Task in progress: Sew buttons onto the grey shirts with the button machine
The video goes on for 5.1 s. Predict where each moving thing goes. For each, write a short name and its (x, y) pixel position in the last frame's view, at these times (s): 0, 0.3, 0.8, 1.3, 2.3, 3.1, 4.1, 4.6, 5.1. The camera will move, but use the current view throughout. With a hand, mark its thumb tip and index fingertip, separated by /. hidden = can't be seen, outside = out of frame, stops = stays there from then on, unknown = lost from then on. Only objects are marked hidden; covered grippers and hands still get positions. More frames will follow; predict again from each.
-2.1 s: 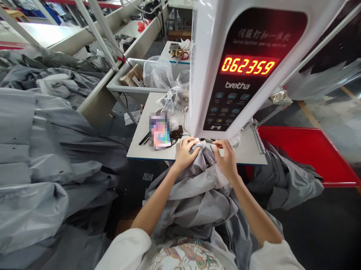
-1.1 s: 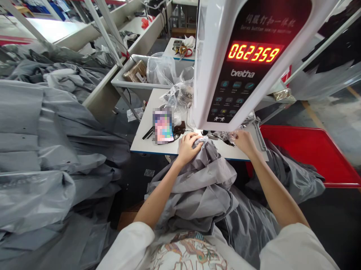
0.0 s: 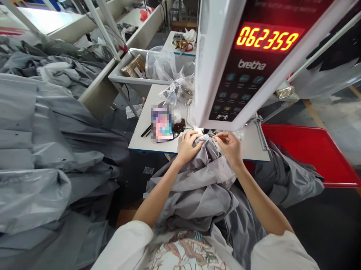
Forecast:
right hand: (215, 138)/(217, 137) (206, 136)/(205, 136) (204, 139)/(201, 139) (203, 141)/(200, 139) (204, 139)/(205, 136) (204, 138)/(205, 136) (204, 138)/(202, 138) (202, 138)/(202, 138) (207, 137)/(206, 136)

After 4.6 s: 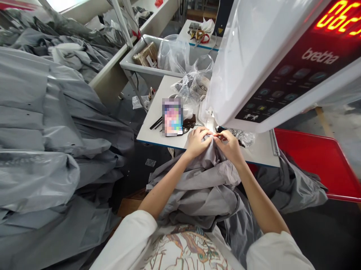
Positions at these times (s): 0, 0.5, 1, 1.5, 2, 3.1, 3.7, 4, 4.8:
left hand: (210, 137)/(213, 135) (210, 138)/(209, 131) (204, 134)/(202, 138) (208, 134)/(204, 134) (209, 135)/(204, 135) (211, 139)/(213, 134) stops
right hand: (214, 137)/(213, 137) (219, 136)/(218, 135) (222, 136)/(222, 141) (218, 134)/(219, 136) (218, 134)/(217, 136) (216, 136)/(214, 137) stops

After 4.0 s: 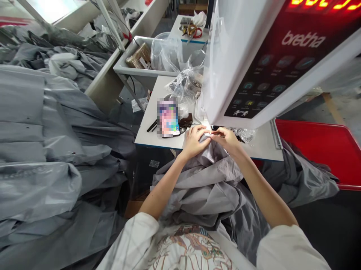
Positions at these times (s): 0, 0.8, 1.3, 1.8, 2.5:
right hand: (210, 135)/(210, 135) (211, 135)/(210, 134) (271, 109)/(268, 107) (234, 123)/(231, 122) (234, 126)/(234, 125)

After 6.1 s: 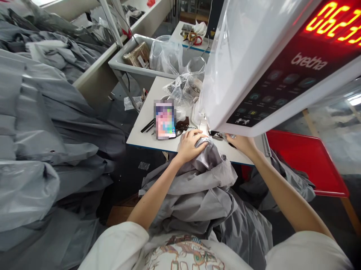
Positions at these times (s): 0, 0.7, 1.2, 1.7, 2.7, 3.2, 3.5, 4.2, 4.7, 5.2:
grey shirt: (200, 189) (204, 193) (213, 180) (200, 197) (200, 196) (200, 197) (210, 179) (207, 180) (200, 189) (192, 202)
right hand: (228, 134)/(227, 135) (229, 135)/(227, 136) (230, 135)/(228, 135) (233, 133)/(230, 134) (211, 141)/(209, 139) (209, 139)/(208, 140) (206, 139)/(206, 138) (209, 141)/(207, 137) (214, 138)/(214, 141) (213, 140)/(214, 142)

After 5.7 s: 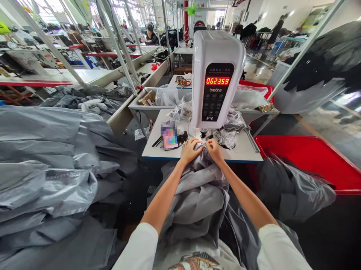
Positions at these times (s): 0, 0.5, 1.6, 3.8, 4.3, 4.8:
grey shirt: (199, 191) (199, 190) (196, 187) (212, 169) (212, 172) (211, 174)
left hand: (202, 147)/(201, 143) (202, 148)/(201, 143) (192, 146)/(190, 149) (199, 151)/(193, 157) unknown
right hand: (206, 142)/(207, 145) (206, 142)/(207, 145) (208, 148)/(206, 149) (225, 118)/(227, 118) (228, 118)/(229, 119) (213, 139)/(211, 138)

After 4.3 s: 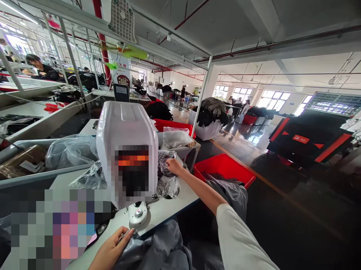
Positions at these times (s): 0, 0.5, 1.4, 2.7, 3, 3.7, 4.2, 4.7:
grey shirt: (159, 250) (159, 255) (152, 268) outside outside outside outside outside
right hand: (164, 165)/(166, 165) (152, 198)/(150, 199) (137, 213)/(135, 213) (145, 213)/(147, 219) (142, 208)/(141, 214) (140, 206)/(140, 208) stops

